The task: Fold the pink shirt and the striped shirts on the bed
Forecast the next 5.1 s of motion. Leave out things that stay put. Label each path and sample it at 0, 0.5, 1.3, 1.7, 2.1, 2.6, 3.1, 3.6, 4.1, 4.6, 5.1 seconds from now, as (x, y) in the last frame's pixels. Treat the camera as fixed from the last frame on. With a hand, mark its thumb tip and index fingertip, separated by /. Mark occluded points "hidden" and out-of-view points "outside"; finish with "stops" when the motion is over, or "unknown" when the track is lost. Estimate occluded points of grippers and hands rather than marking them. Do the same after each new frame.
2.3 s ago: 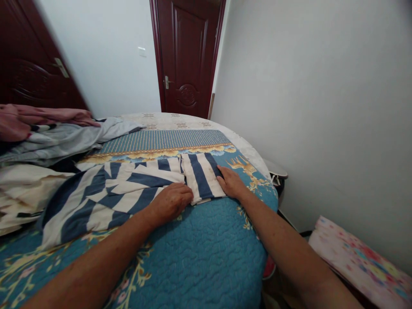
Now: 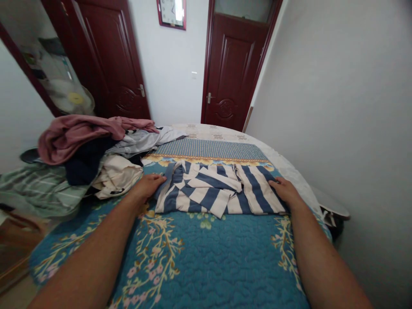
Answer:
navy and cream striped polo shirt: (218, 187) (217, 191) (215, 187) (197, 188) (194, 186) (201, 188) (202, 185) (204, 185) (203, 187) stops
right hand: (270, 181)/(269, 181) (269, 182)/(270, 179) (268, 174)/(268, 177) (224, 165)/(226, 165) (202, 182)/(205, 178) (223, 171)/(219, 165) (217, 179)/(218, 172) (221, 178)/(222, 171) (219, 181)/(220, 174) (221, 182)/(221, 175) (228, 186)/(233, 175)

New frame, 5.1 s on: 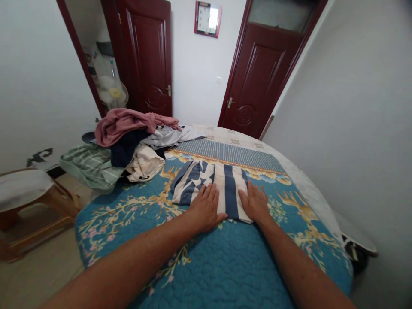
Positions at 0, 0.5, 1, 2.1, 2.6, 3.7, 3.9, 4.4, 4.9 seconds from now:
navy and cream striped polo shirt: (216, 188) (214, 190) (217, 189) (188, 180) (189, 179) (191, 180) (194, 178) (215, 144) (219, 183)
left hand: (228, 216)/(219, 192) (180, 170)/(178, 178) (181, 179)/(182, 178) (182, 172)/(178, 176) (175, 169)/(181, 157) (186, 170)/(187, 164) (190, 171)/(192, 164) (197, 173)/(196, 161) (203, 179)/(199, 174)
right hand: (241, 191)/(248, 181) (246, 187)/(252, 182) (244, 182)/(244, 182) (203, 178)/(201, 170) (191, 193)/(192, 177) (197, 172)/(196, 170) (200, 170)/(201, 167) (227, 158)/(224, 148) (236, 195)/(231, 181)

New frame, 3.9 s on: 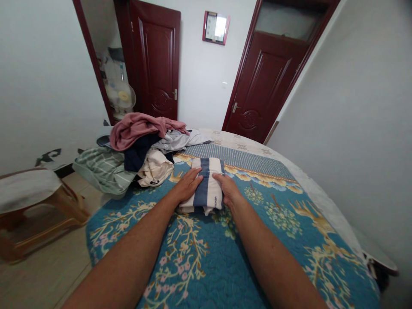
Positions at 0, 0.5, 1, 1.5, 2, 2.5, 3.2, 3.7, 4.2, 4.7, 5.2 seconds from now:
navy and cream striped polo shirt: (205, 184) (228, 150) (231, 191) (232, 189) (235, 190) stops
left hand: (202, 177)/(203, 170) (209, 180)/(207, 166) (215, 185)/(209, 180) (216, 186)/(210, 175) (213, 178)/(212, 173) (216, 175)/(215, 170) (214, 194)/(204, 195) (209, 189)/(199, 191) (210, 198)/(207, 196) (211, 193)/(213, 190) (208, 193)/(202, 193)
right hand: (212, 176)/(212, 173) (241, 165)/(238, 155) (249, 204)/(243, 189) (256, 191)/(256, 191) (266, 195)/(266, 199) (263, 194)/(261, 190) (265, 191)/(266, 188) (268, 188)/(267, 190) (265, 190)/(263, 193) stops

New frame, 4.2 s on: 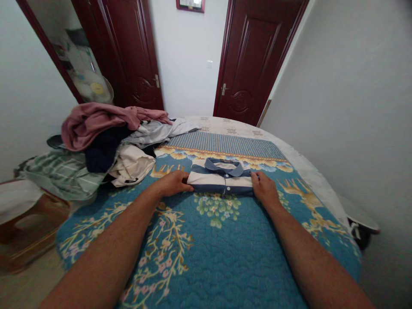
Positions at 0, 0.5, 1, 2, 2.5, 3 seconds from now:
left hand: (192, 190)/(190, 189) (194, 185)/(196, 181) (191, 185)/(185, 186) (195, 168)/(188, 168) (190, 165)/(189, 161) (196, 155)/(198, 154)
right hand: (252, 174)/(251, 177) (252, 173)/(250, 176) (251, 174)/(250, 178) (249, 169)/(247, 168) (243, 164)/(240, 164) (241, 167)/(239, 167)

